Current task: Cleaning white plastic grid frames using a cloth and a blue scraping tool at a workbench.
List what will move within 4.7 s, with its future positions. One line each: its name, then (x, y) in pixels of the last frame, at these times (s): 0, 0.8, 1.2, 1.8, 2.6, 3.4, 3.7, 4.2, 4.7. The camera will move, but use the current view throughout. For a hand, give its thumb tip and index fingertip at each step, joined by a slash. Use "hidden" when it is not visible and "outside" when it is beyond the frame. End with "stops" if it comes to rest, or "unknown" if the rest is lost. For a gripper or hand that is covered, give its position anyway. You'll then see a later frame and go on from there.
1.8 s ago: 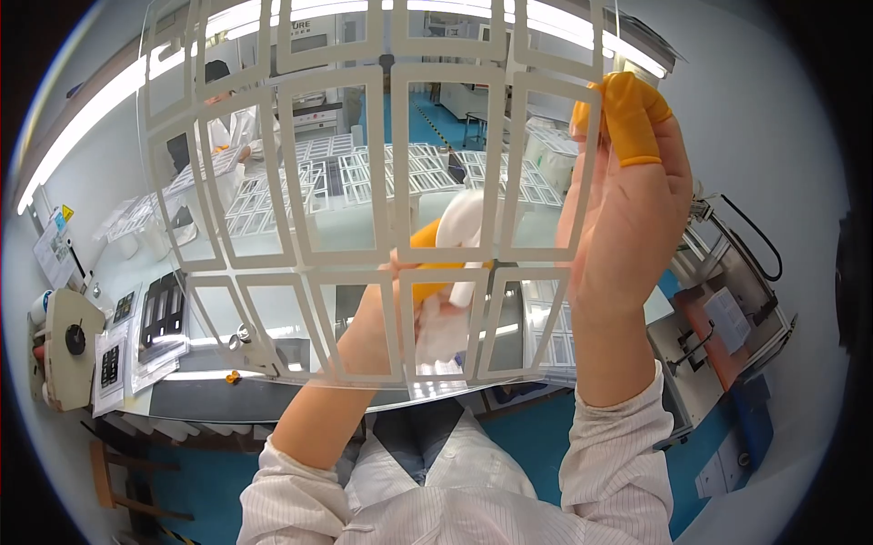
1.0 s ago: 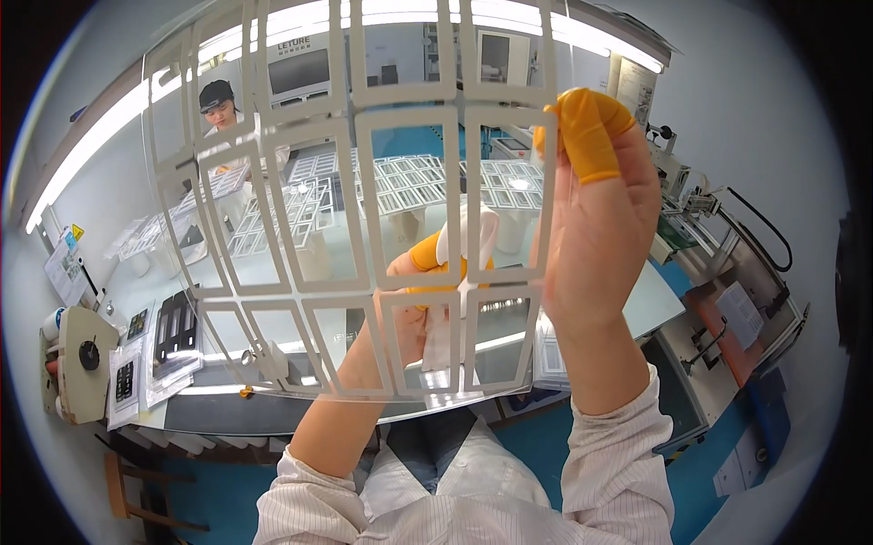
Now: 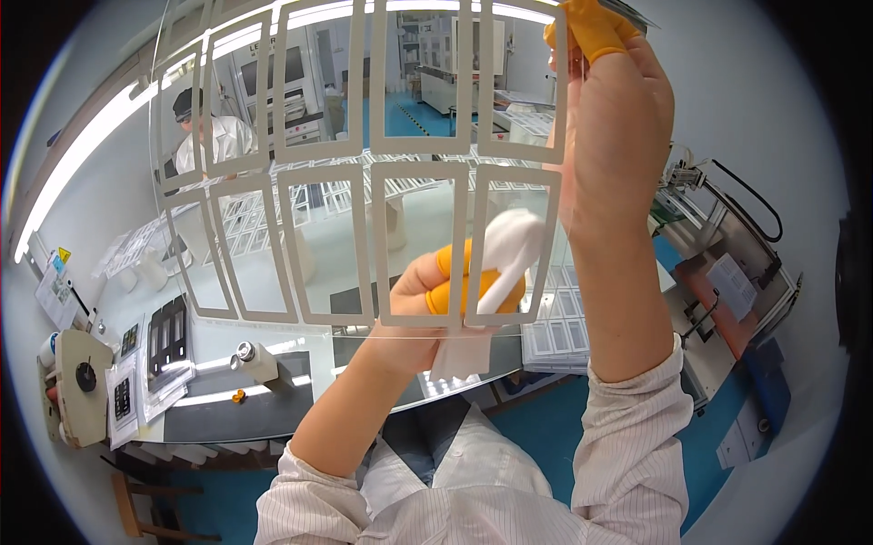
clear sheet with white grid frames: (334, 89) (382, 83) (379, 80) (427, 91) (497, 129) (491, 198) (497, 203) (502, 200) (463, 183)
white cloth: (494, 272) (430, 279) (441, 291) (434, 339) (290, 359) (365, 375) (379, 380) (385, 375) (413, 312)
left hand: (469, 292)/(495, 262) (417, 285)/(438, 248) (418, 304)/(442, 263) (416, 339)/(438, 324) (274, 372)/(289, 332) (376, 382)/(374, 373) (381, 382)/(381, 373) (394, 389)/(388, 378) (430, 320)/(413, 319)
right hand: (593, 3)/outside (606, 24)/(587, 23) (584, 29)/(571, 27) (608, 24)/(589, 15) (630, 65)/(608, 64) (634, 144)/(621, 122) (633, 156)/(616, 135) (635, 162)/(625, 142) (494, 165)/(499, 162)

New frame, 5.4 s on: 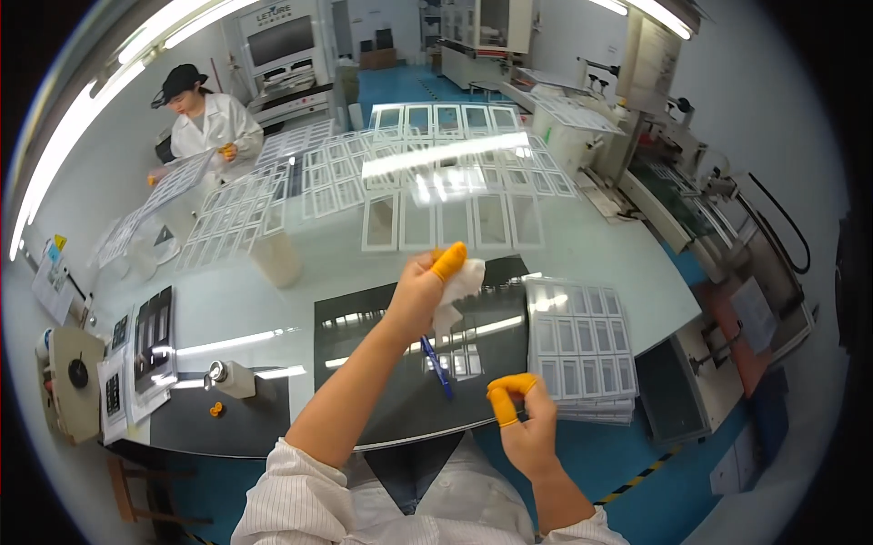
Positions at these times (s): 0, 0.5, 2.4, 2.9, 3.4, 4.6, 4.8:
clear sheet with white grid frames: (450, 170) (513, 168) (515, 179) stops
white cloth: (461, 286) (528, 235) (222, 352) (241, 356) stops
blue pen-like tool: (435, 365) (435, 365) (435, 365) (432, 358) (311, 346) stops
clear sheet with white grid frames: (581, 343) (581, 343) (581, 343) (581, 343) (572, 346) (409, 427) (407, 437)
left hand: (459, 247)/(469, 263) (533, 196)/(538, 213) (219, 362)/(212, 350) (449, 384)/(442, 357) (321, 369)/(314, 348) (352, 461)/(365, 438) (342, 454)/(347, 433)
right hand: (499, 396)/(502, 387) (487, 458)/(491, 449) (544, 408)/(553, 378) (537, 409)/(554, 384) (537, 410)/(553, 390) (475, 419)/(492, 386) (480, 420)/(463, 414)

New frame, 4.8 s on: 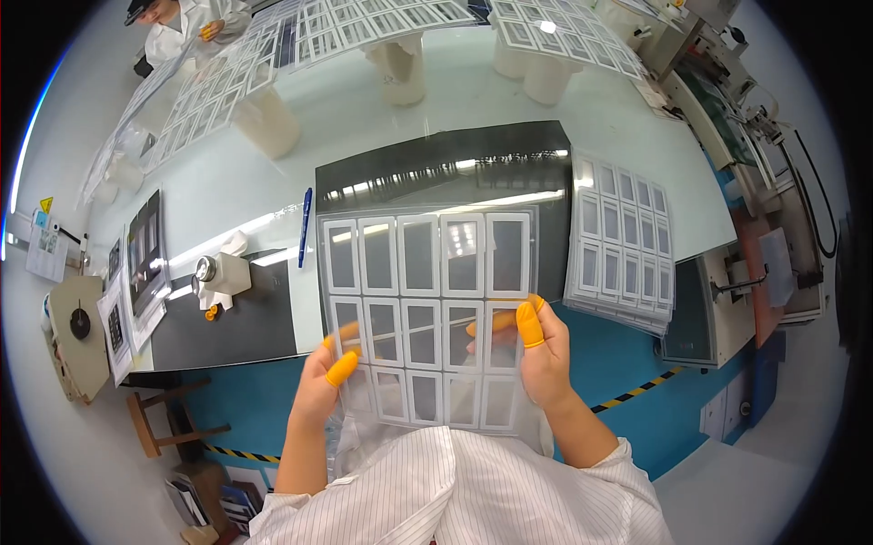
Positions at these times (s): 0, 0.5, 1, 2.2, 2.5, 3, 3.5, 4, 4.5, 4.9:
clear sheet with white grid frames: (426, 324) (409, 352) (410, 357) (418, 342) (411, 347) (414, 346) (430, 337) (479, 224) (495, 246) (443, 267)
clear protective film: hidden hidden hidden hidden (448, 377) (454, 393) (430, 437) (289, 412) hidden hidden
left hand: (350, 353)/(356, 325) (454, 275)/(439, 232) (472, 273)/(482, 248) (428, 359)/(429, 353) (430, 361)/(417, 373) (432, 376)/(405, 390) (383, 441)/(382, 446) (303, 436)/(297, 436) (388, 479)/(387, 474) (323, 410)/(322, 408)
right hand: (524, 311)/(500, 301) (488, 364)/(469, 342) (496, 358)/(479, 335) (482, 343)/(475, 335) (492, 321)/(481, 320) (480, 336)/(482, 314) (487, 288)/(480, 287) (581, 192)/(567, 192) (582, 191)/(557, 201) (581, 201)/(556, 199)

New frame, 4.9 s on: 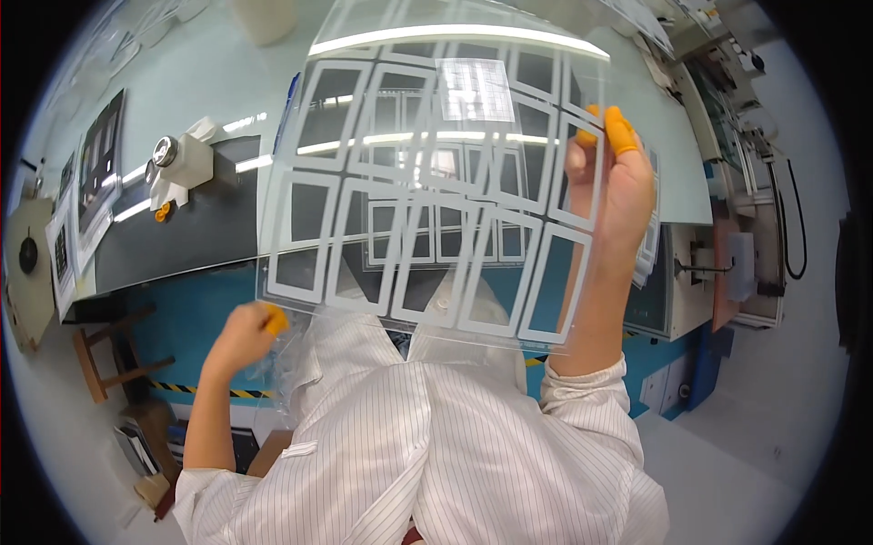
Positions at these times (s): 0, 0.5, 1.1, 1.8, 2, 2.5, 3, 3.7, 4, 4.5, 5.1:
clear sheet with white grid frames: (436, 170) (438, 164) (416, 176) (365, 275) (390, 257) (428, 156) hidden hidden hidden hidden hidden
clear protective film: hidden hidden hidden hidden hidden (406, 152) (278, 322) hidden hidden hidden hidden
left hand: (280, 329)/(278, 327) (260, 269)/(306, 244) (417, 280)/(394, 279) (271, 16)/outside (330, 43)/outside (408, 235)/(377, 259) (263, 336)/(267, 359) (299, 363)/(297, 356) (326, 362)/(325, 354) (316, 374)/(318, 365) (143, 191)/(139, 186)
right hand: (625, 120)/(601, 111) (631, 135)/(611, 121) (387, 65)/(483, 52) (610, 217)/(646, 235) (598, 219)/(633, 224) (663, 96)/(668, 87) unknown

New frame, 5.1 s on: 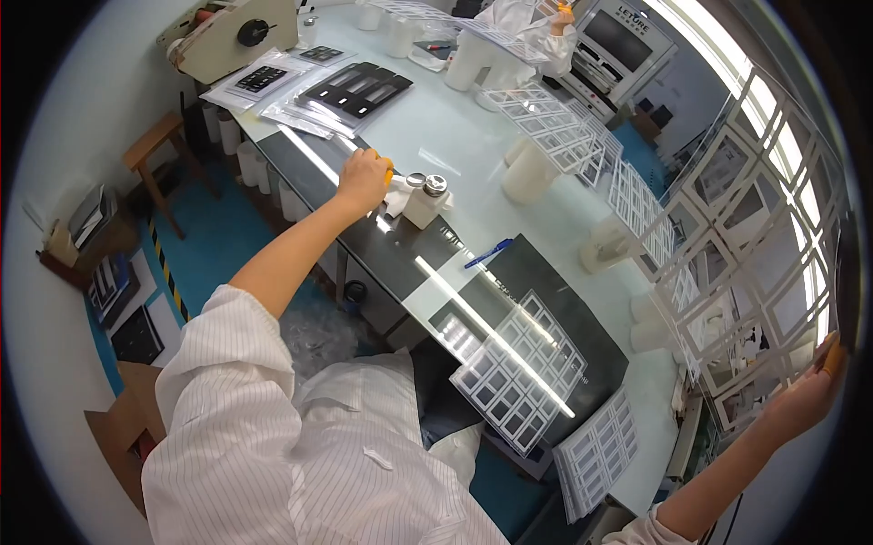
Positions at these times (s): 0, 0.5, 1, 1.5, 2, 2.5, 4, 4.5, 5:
white cloth: (397, 199) (392, 194) (446, 225) (441, 304) (422, 268) (445, 186) (712, 357) (652, 375) (589, 361)
clear sheet with white grid frames: (743, 252) (724, 243) (710, 268) (710, 299) (705, 290) (756, 271) (773, 226) (766, 255) (768, 275)
left hand: (388, 174)/(388, 168) (399, 166)/(401, 163) (444, 180)/(460, 188) (428, 279)/(438, 265) (421, 225)/(426, 230) (427, 190)/(432, 182) (670, 378)/(699, 355) (596, 395)/(644, 382) (556, 364)/(587, 353)
right hand: (834, 356)/(838, 340) (814, 338)/(823, 320) (810, 347)/(811, 333) (785, 367)/(793, 349) (774, 366)/(789, 344) (820, 370)/(827, 353) unknown

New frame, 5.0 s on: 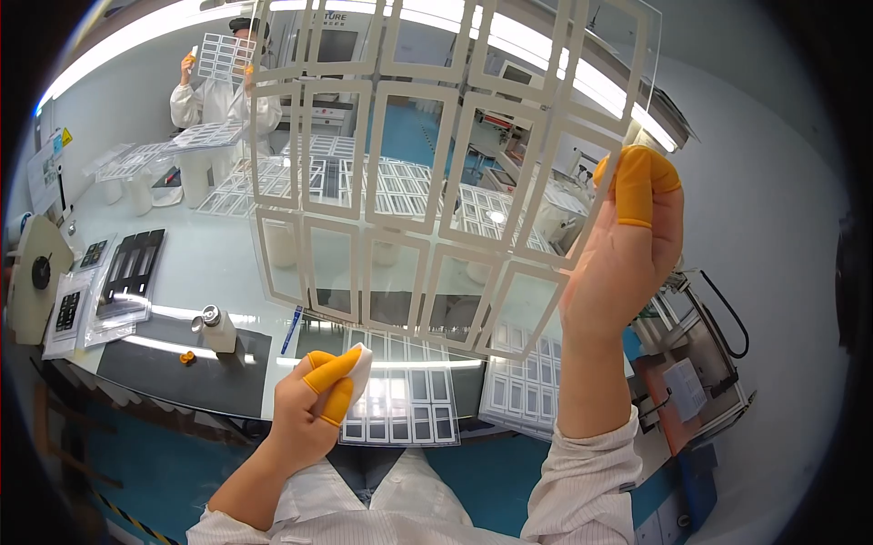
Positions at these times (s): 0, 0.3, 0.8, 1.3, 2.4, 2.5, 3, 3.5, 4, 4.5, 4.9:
white cloth: (359, 371) (316, 362) (287, 342) (253, 317) (299, 201) (292, 218) (335, 264) (310, 189) (288, 279) (389, 287) (366, 193)
clear sheet with white grid frames: (430, 163) (445, 174) (476, 181) (447, 242) (406, 322) (402, 323) (403, 315) (404, 328) (395, 328) (373, 347) (363, 368)
left hand: (347, 389)/(358, 364) (309, 371)/(316, 343) (286, 353)/(286, 332) (257, 337)/(247, 307) (230, 169)/(298, 153) (239, 180)/(300, 172) (283, 238)/(343, 219) (242, 169)/(323, 145) (268, 254)/(310, 244) (334, 234)/(384, 238) (265, 174)/(342, 156)
right hand: (627, 171)/(632, 155) (652, 192)/(652, 171) (658, 211)/(645, 201) (641, 257)/(631, 235) (591, 282)/(583, 254) (593, 284)/(585, 254) (582, 270)/(585, 248) (591, 288)/(583, 255) (577, 298)/(574, 270) (553, 317)/(547, 280) (540, 327)/(532, 285)

